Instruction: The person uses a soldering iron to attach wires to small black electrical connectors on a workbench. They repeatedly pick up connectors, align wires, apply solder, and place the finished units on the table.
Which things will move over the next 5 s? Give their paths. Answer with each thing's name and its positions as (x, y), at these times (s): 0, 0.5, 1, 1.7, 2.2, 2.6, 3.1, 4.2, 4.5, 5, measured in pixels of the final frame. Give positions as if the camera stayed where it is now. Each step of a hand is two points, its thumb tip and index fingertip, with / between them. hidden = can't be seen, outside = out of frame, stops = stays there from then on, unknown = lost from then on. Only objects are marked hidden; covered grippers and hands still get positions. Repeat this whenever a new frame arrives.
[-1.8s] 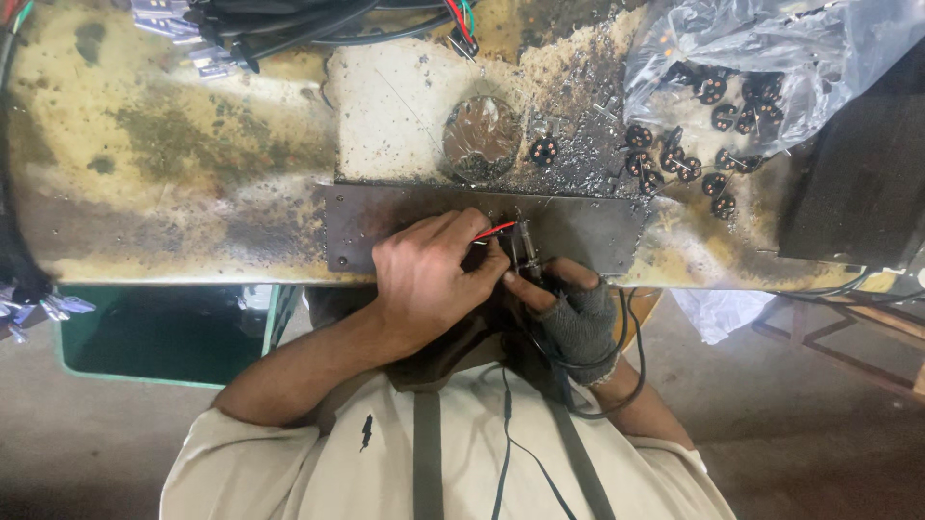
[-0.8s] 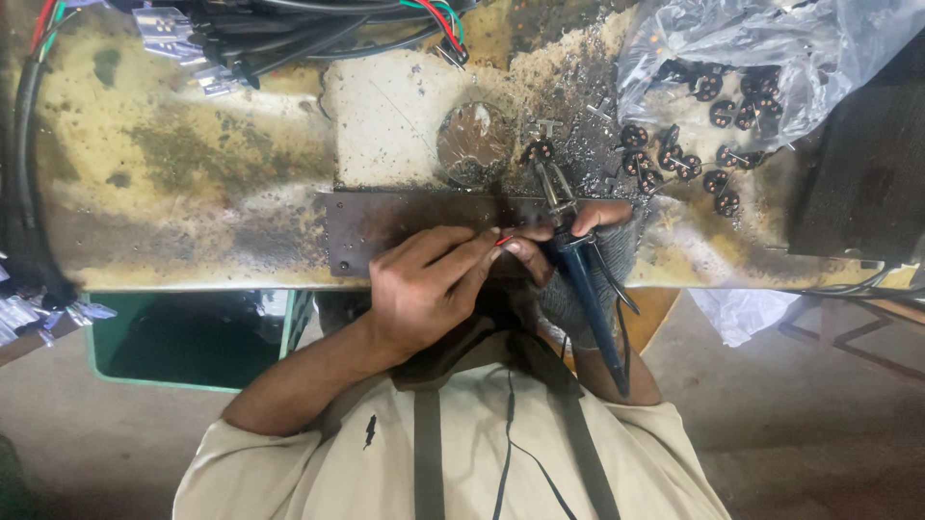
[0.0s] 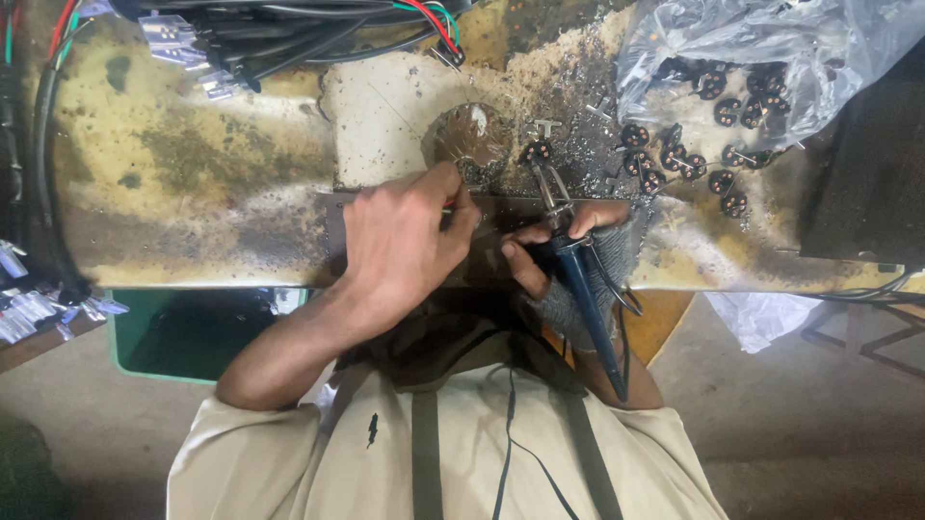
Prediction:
blue-handled soldering iron: (577, 274) (539, 288) (540, 290) (542, 291) (571, 329) (556, 331) (594, 320) (597, 317) (595, 320) (600, 288)
black cable with red and green wires: (468, 214) (473, 234) (478, 268) hidden hidden hidden hidden hidden hidden hidden
small round black connector: (477, 223) (481, 236) (473, 241) (483, 244) (489, 246) (488, 245) (491, 244) (495, 244) (493, 242) (485, 238)
left hand: (463, 203)/(450, 202) (472, 236)/(457, 243) (475, 272)/(474, 271) (470, 252)/(467, 242) (480, 256)/(468, 252) (482, 256)/(467, 253) (484, 257)/(469, 252) (483, 255)/(469, 248) (483, 257)/(469, 249) (480, 249)/(464, 242)
right hand: (510, 247)/(569, 227) (486, 260)/(529, 250) (484, 271)/(531, 251) (519, 264)/(541, 235) (524, 297)/(540, 296) (525, 299)/(537, 297) (559, 287)/(579, 279) (562, 284)/(574, 276) (555, 291)/(571, 281) (547, 276)/(567, 247)

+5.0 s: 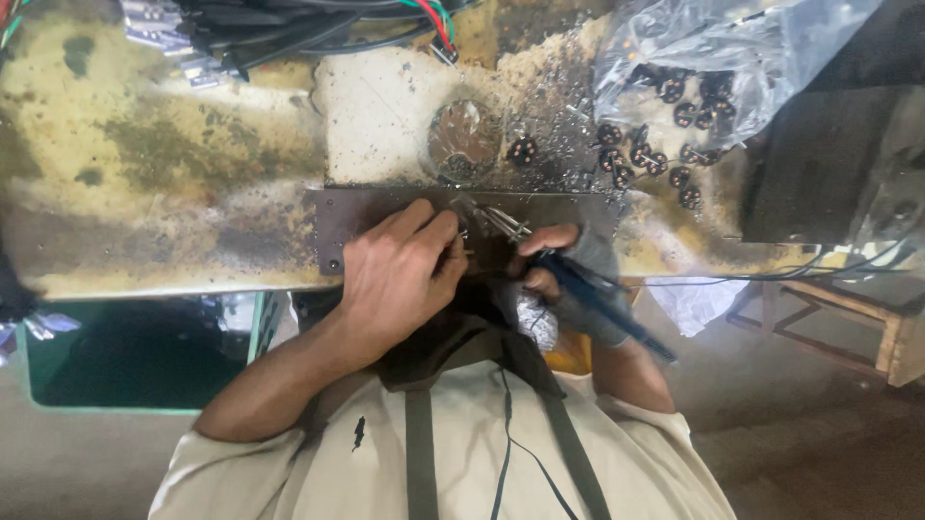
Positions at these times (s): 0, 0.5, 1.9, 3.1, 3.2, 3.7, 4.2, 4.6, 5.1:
blue-handled soldering iron: (571, 282) (624, 169) (531, 289) (520, 263) (517, 264) (516, 255) (511, 257) (578, 250) (546, 261)
black cable with red and green wires: hidden hidden hidden hidden hidden (222, 152) (324, 46) stops
black cable with red and green wires: outside outside outside outside outside outside outside (431, 271) (463, 269)
small round black connector: (462, 237) (461, 231) (473, 231) (458, 228) (454, 229) (438, 47) hidden hidden hidden
small round black connector: hidden hidden (551, 227) (485, 227) (484, 227) (474, 225) stops
left hand: (457, 248)/(443, 242) (457, 243)/(441, 239) (466, 243)/(452, 233) (454, 247)/(443, 242) (453, 245)/(440, 242) (343, 155)/(352, 88) (9, 228)/outside (385, 282)/(383, 271) (465, 278)/(448, 279)
right hand: (520, 274)/(539, 244) (601, 126)/(626, 111) (535, 263)/(528, 241) (475, 231)/(517, 228) (473, 232)/(510, 231) (463, 224)/(507, 208) (462, 222)/(506, 211) (531, 215)/(565, 201) (486, 250)/(535, 219)

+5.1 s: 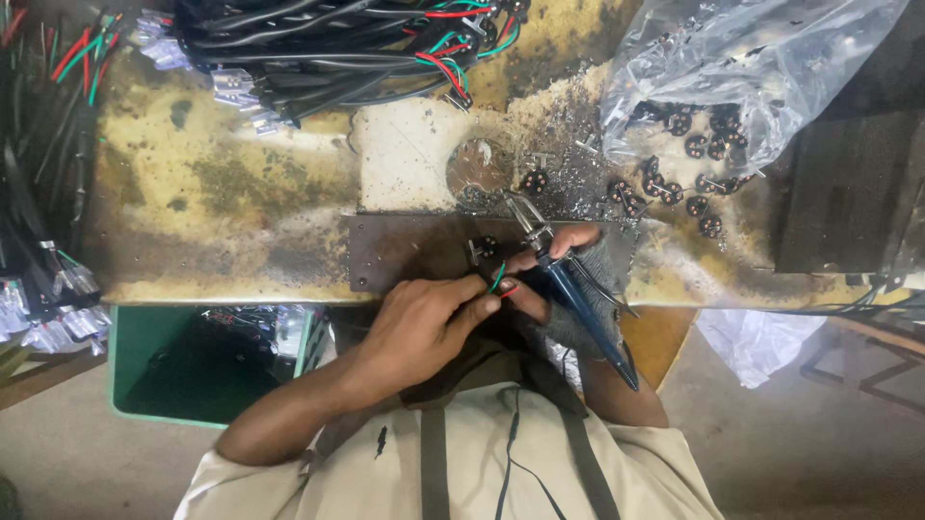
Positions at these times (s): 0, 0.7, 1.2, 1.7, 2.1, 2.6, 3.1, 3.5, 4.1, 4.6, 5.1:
blue-handled soldering iron: (571, 290) (581, 281) (586, 287) (580, 306) (581, 304) (569, 309) (542, 310) (563, 330) (585, 360) (578, 363) (577, 365)
black cable with red and green wires: (484, 292) (494, 288) (502, 273) (496, 278) (474, 283) (469, 252) (464, 228) (465, 281) stops
small round black connector: (486, 247) (486, 247) (486, 247) (486, 247) (486, 247) (486, 247) (486, 247) (490, 256) (497, 269) (490, 264) (490, 266)
left hand: (490, 304)/(475, 306) (495, 288)/(485, 300) (502, 289)/(489, 275) (494, 279)/(487, 276) (496, 283)/(485, 272) (477, 255)/(468, 245) (477, 238)/(460, 234) (487, 279)/(478, 276) (491, 288)/(476, 274) stops
right hand: (512, 279)/(559, 249) (522, 275)/(564, 243) (521, 273)/(532, 261) (517, 276)/(564, 268) (520, 277)/(545, 268) (514, 273)/(527, 269) (505, 285)/(531, 273) (523, 305)/(573, 272) (543, 323)/(544, 326) (563, 323)/(574, 316) (561, 325)/(559, 330)

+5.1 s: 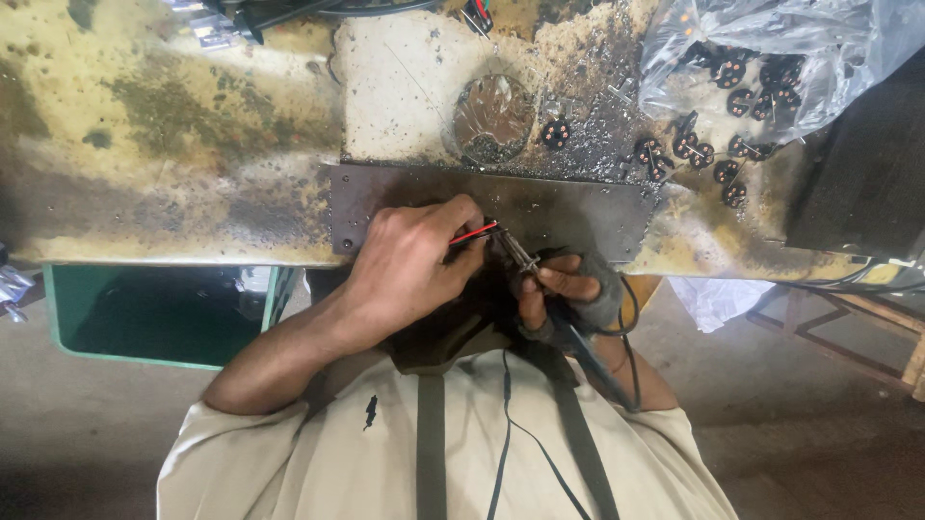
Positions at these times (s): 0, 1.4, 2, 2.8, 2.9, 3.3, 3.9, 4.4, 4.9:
blue-handled soldering iron: (559, 318) (562, 319) (548, 305) (536, 302) (557, 301) (574, 262) (580, 260) (572, 264) (540, 273)
black cable with red and green wires: (462, 240) (468, 234) (470, 234) (470, 232) (472, 229) (473, 228) (493, 225) (470, 172) (455, 202)
small round black connector: (491, 228) (497, 233) (499, 228) hidden hidden hidden hidden (481, 194) (474, 219)
left hand: (477, 242)/(465, 228) (487, 235)/(471, 222) (487, 234)/(473, 221) (491, 233)/(473, 223) (492, 233)/(473, 221) (490, 239)/(477, 220) (482, 239)/(486, 226) (462, 166)/(448, 176) (460, 204)/(446, 211)
right hand: (546, 276)/(544, 282) (548, 272)/(564, 269) (522, 276)/(533, 267) (514, 284)/(520, 273) (517, 269)/(533, 257) (505, 225)/(540, 213) (510, 223)/(534, 220) (504, 230)/(546, 223) (472, 242)/(485, 228)

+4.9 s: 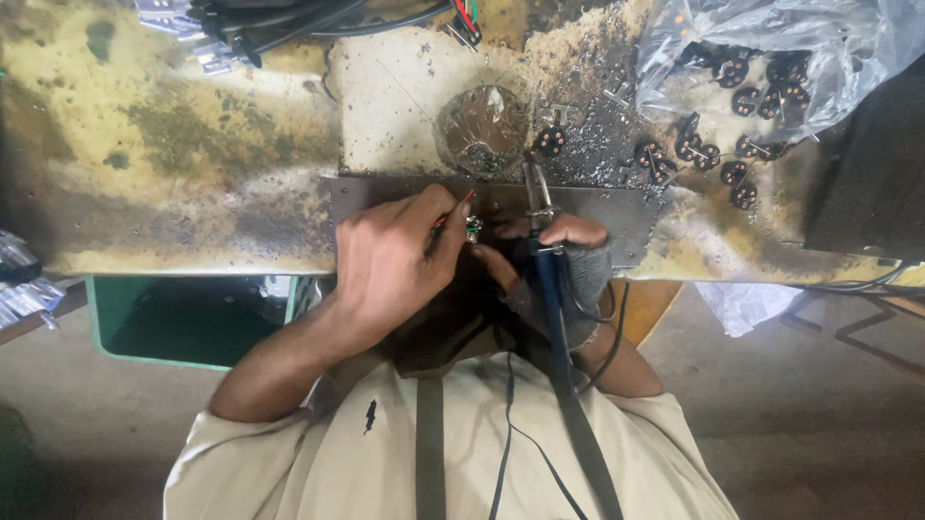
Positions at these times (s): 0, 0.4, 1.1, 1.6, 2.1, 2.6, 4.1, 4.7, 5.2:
blue-handled soldering iron: (551, 277) (539, 277) (541, 281) (546, 324) (558, 321) (565, 321) (594, 306) (566, 306) (676, 154)
black cable with red and green wires: (460, 209) (485, 240) hidden hidden hidden hidden hidden hidden hidden
left hand: (465, 211)/(451, 218) (480, 244)/(476, 238) (464, 244)/(456, 233) (476, 245)/(461, 244) (479, 244)/(461, 243) (479, 245)/(462, 242) (479, 244)/(463, 241) (480, 242)/(463, 238) (484, 234)/(472, 227)
right hand: (482, 248)/(495, 233) (489, 245)/(521, 246) (487, 261)/(527, 226) (530, 280)/(546, 285) (560, 267)/(567, 272) (541, 282)/(558, 274) (559, 278)/(575, 270) (542, 280)/(576, 267) (654, 115)/(685, 97)

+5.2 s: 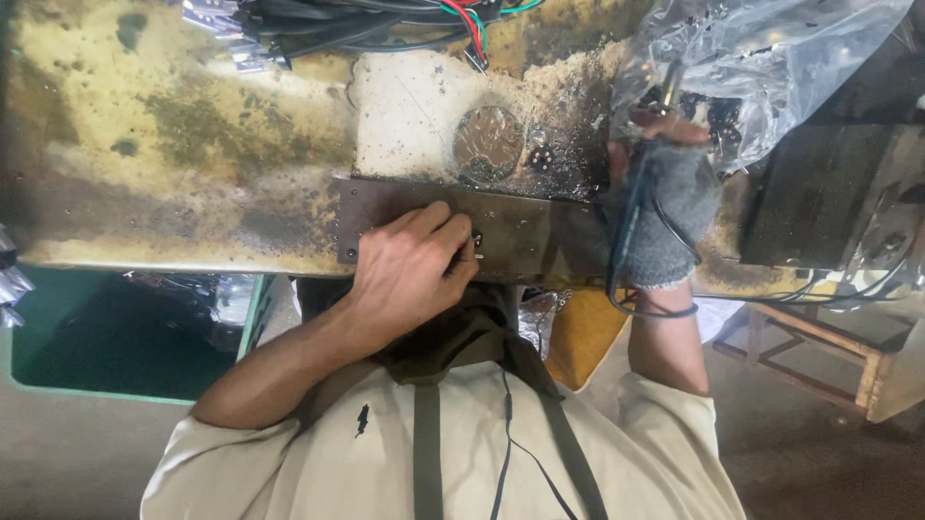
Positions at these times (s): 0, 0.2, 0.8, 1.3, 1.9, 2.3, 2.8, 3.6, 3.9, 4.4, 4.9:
blue-handled soldering iron: (634, 185) (629, 177) (649, 215) (606, 261) (576, 260) (551, 276) (613, 209) (535, 279) (543, 271) (537, 276) (536, 275)
black cable with red and green wires: hidden hidden hidden hidden hidden hidden hidden (391, 215) outside hidden hidden
small round black connector: (476, 240) (476, 241) (476, 239) (470, 238) (465, 234) (468, 241) (478, 235) (412, 213) hidden hidden hidden
small round black connector: hidden hidden hidden hidden hidden hidden (561, 189) (478, 254) (486, 243) (476, 243) (477, 237)
left hand: (468, 250)/(456, 242) (468, 250)/(455, 243) (469, 248)/(456, 243) (461, 247)/(447, 245) (460, 242)/(441, 243) (462, 250)/(446, 249) (474, 245)/(457, 245) (417, 213)/(367, 144) (430, 16)/outside outside outside
right hand: (616, 150)/(641, 137) (603, 136)/(625, 129) (637, 166)/(660, 158) (583, 204)/(606, 204) (574, 210)/(569, 212) (545, 240)/(541, 215) (563, 206)/(593, 169) (475, 264)/(526, 238) (484, 250)/(528, 225) stops

